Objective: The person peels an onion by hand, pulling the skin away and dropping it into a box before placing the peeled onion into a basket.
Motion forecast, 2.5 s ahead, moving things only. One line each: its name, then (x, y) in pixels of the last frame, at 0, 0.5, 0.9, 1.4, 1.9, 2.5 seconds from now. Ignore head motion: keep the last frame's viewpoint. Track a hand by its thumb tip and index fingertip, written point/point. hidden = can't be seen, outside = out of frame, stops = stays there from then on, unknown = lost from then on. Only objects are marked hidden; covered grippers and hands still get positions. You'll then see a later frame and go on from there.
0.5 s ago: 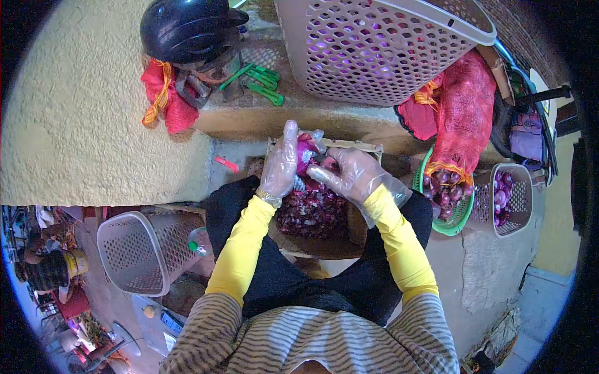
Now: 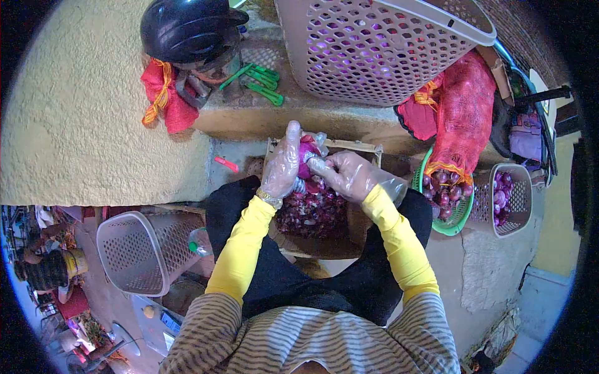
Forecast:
purple onion: (307, 157) (302, 155) (305, 155) (308, 156) (302, 151) (297, 149)
left hand: (291, 124)/(316, 144) (279, 120)/(312, 134) (286, 123)/(317, 140) (290, 125)/(316, 144) (286, 128)/(307, 134) (267, 120)/(301, 123)
right hand: (311, 167)/(322, 180) (326, 156)/(332, 174) (312, 174)/(330, 168) (311, 170)/(329, 178) (314, 153)/(321, 180) (323, 159)/(335, 174)

